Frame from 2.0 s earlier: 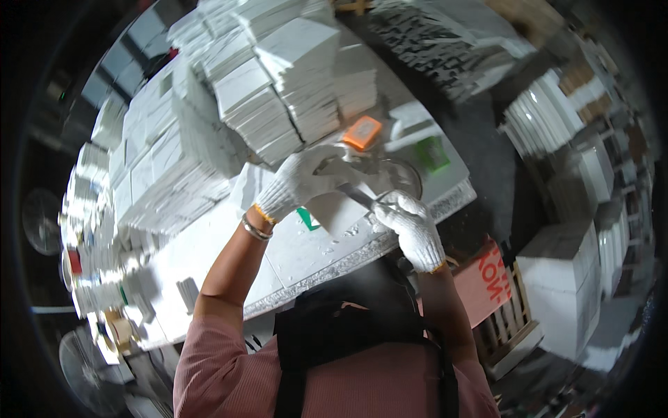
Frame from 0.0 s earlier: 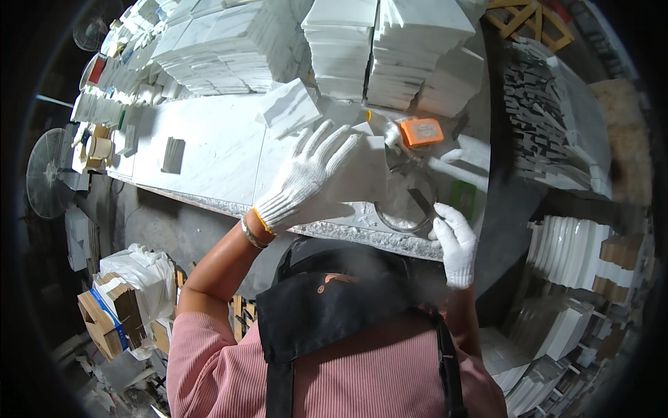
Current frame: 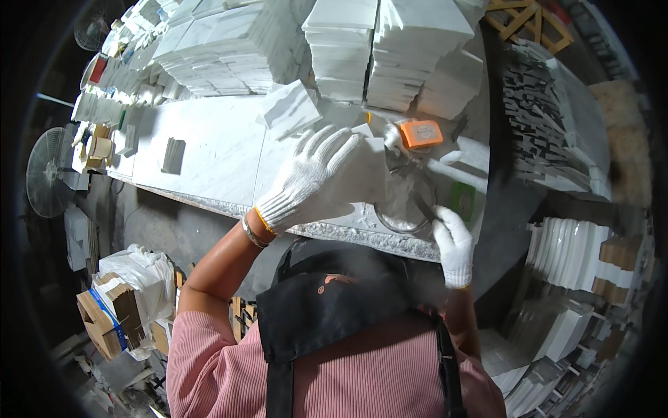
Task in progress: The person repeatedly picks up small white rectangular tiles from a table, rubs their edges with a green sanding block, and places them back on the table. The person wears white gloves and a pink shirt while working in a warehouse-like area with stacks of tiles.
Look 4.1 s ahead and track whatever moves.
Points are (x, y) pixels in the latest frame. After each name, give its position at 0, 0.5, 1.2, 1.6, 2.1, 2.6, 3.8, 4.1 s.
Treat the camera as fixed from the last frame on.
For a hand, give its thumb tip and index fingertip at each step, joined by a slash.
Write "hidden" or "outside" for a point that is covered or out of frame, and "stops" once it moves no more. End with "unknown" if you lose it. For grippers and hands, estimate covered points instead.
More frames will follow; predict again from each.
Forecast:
white marble tile: (353, 170) (377, 185) (399, 221) (402, 217) (396, 205) (386, 180) (266, 174) (252, 185)
flat metal scraper blade: (422, 205) (410, 230) (410, 230) (410, 230) (410, 230) (410, 230) hidden hidden
left hand: (348, 206)/(358, 136) (352, 219)/(367, 167) (363, 206)/(393, 208) (352, 194)/(399, 208) (370, 214)/(383, 199) (341, 175)/(364, 182) (245, 197)/(269, 183) (245, 194)/(256, 188)
right hand: (437, 222)/(437, 209) (445, 211)/(461, 183) (428, 199)/(424, 170) (424, 199)/(426, 185) (440, 181)/(434, 177) (439, 198)/(435, 184) (309, 172)/(308, 164) (332, 179)/(332, 162)

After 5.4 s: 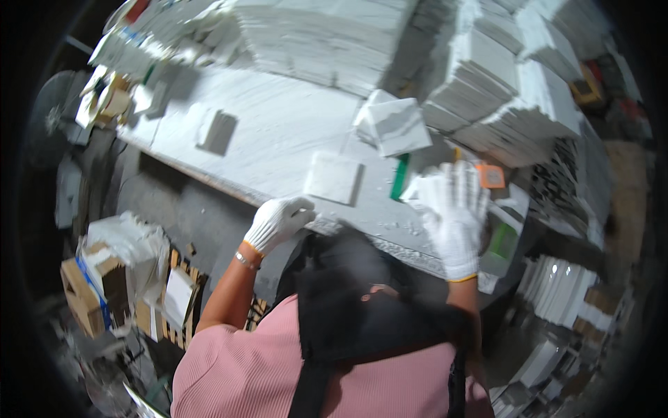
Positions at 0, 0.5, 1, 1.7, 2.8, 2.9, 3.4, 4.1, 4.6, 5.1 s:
white marble tile: (444, 194) (454, 201) (434, 205) (440, 226) (428, 215) (424, 217) (434, 197) (423, 208) (417, 205) (399, 193)
left hand: (310, 215)/(308, 207) (372, 229)/(380, 208) (422, 217)/(420, 208) (416, 221)/(419, 225) (376, 189)/(404, 187) (385, 185)/(407, 189) (409, 195)/(420, 188) (408, 203)/(417, 189) (402, 204)/(412, 189) (381, 192)/(392, 179)
right hand: (421, 205)/(448, 165) (487, 221)/(497, 204) (463, 237)/(465, 224) (466, 234)/(461, 224) (460, 224)/(457, 210) (458, 222)/(453, 210) (454, 228)/(457, 208) (414, 243)/(470, 205) (488, 227)/(508, 209) (479, 229)/(493, 208)

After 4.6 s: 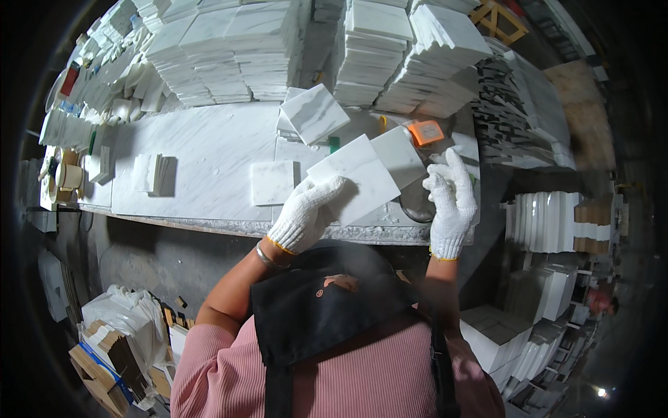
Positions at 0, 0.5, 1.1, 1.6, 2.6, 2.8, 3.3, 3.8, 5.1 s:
white marble tile: (354, 179) (334, 174) (401, 165) (402, 161) (400, 170) stops
green sanding block: (463, 188) (463, 188) (463, 188) (466, 188) (472, 188) (434, 180) (436, 154) (432, 171) (476, 190)
left hand: (336, 181)/(345, 166) (314, 178)/(324, 164) (362, 179)/(358, 159) (383, 195)/(391, 136) (391, 205)/(396, 145) (396, 201)/(408, 154) (393, 197)/(414, 160) (398, 199)/(412, 158) (390, 200)/(396, 160)
right hand: (433, 175)/(448, 152) (425, 181)/(433, 157) (428, 168)/(438, 144) (457, 153)/(461, 138) (472, 186)/(471, 172) (442, 174)/(446, 158) (428, 165)/(445, 142) (426, 176)/(448, 146) (473, 192)/(487, 180)

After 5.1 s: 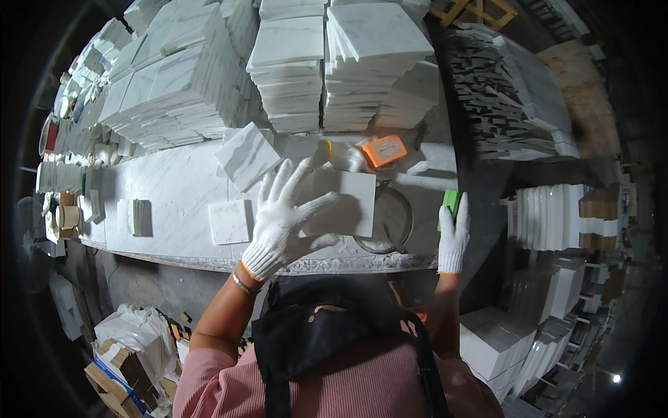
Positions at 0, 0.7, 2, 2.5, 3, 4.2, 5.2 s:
white marble tile: (342, 203) (345, 201) (224, 242) (201, 188) (193, 189) stops
white marble tile: hidden (300, 208) (300, 208) (300, 208) (300, 208) (317, 203) (294, 245)
green sanding block: (449, 209) (437, 225) stops
left hand: (332, 238)/(334, 197) (274, 247)/(270, 223) (209, 246)/(221, 234) (190, 191)/(195, 188) (240, 219)/(233, 201) (302, 238)/(275, 188) (290, 243)/(298, 225)
right hand: (446, 211)/(464, 195) (370, 210)/(371, 203) (308, 194)/(302, 197) (389, 208)/(383, 203) (372, 205)/(381, 183) (325, 200)/(353, 155) (335, 232)/(353, 193)

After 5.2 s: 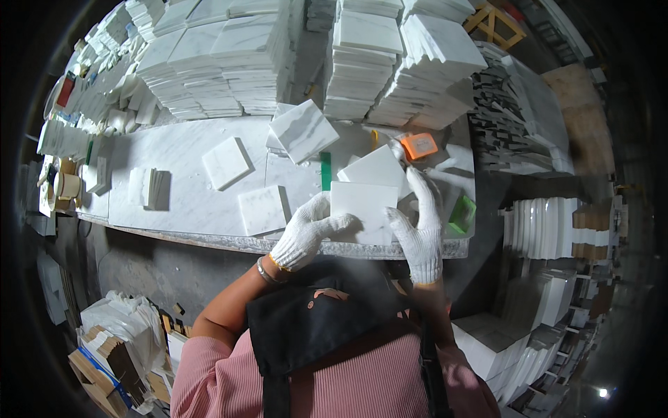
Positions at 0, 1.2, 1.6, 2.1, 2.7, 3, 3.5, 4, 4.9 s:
white marble tile: (364, 212) (354, 213) (327, 197) (295, 193) (230, 161) (222, 163) stops
white marble tile: (375, 168) (375, 168) (375, 168) (375, 168) (375, 168) (375, 168) (380, 179) (345, 208) (327, 215)
left hand: (348, 216)/(349, 202) (338, 215)/(343, 201) (301, 201)/(310, 195) (270, 204)/(277, 198) (215, 162)/(213, 161) (198, 170)/(196, 167) (315, 234)/(318, 224) (333, 220)/(349, 197) (263, 191)/(316, 192)
right hand: (391, 207)/(412, 173) (417, 196)/(417, 176) (398, 197)/(390, 181) (402, 193)/(393, 178) (420, 196)/(414, 180) (413, 190)/(421, 168) (374, 197)/(396, 156) (350, 239)/(372, 179) (364, 211)/(361, 197)

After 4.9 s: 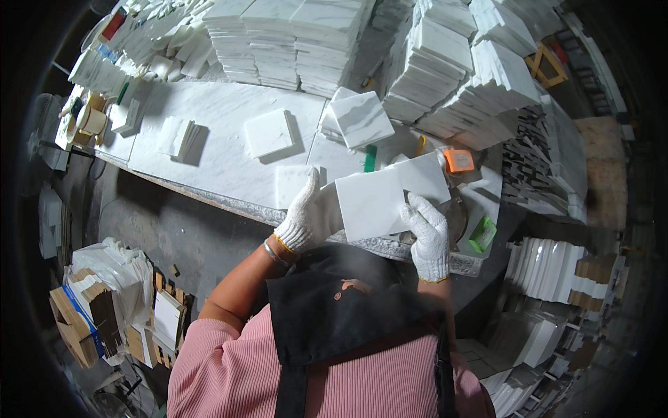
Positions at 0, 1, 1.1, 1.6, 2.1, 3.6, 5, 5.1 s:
white marble tile: (373, 204) (361, 195) (352, 189) (316, 170) (284, 147) (269, 132) stops
white marble tile: (424, 178) (424, 178) (424, 178) (424, 178) (424, 178) (422, 182) (376, 207) (375, 207)
left hand: (312, 167)/(359, 181) (288, 166)/(352, 168) (278, 165)/(341, 160) (246, 162)/(304, 146) (227, 139)/(278, 130) (345, 205)/(356, 205) (356, 222)/(374, 194) (359, 222)/(374, 194)
right hand: (404, 209)/(402, 196) (402, 201)/(398, 190) (402, 205)/(396, 191) (425, 205)/(420, 190) (430, 206)/(427, 191) (405, 193)/(435, 157) (396, 195)/(417, 158) (401, 197)/(419, 162)

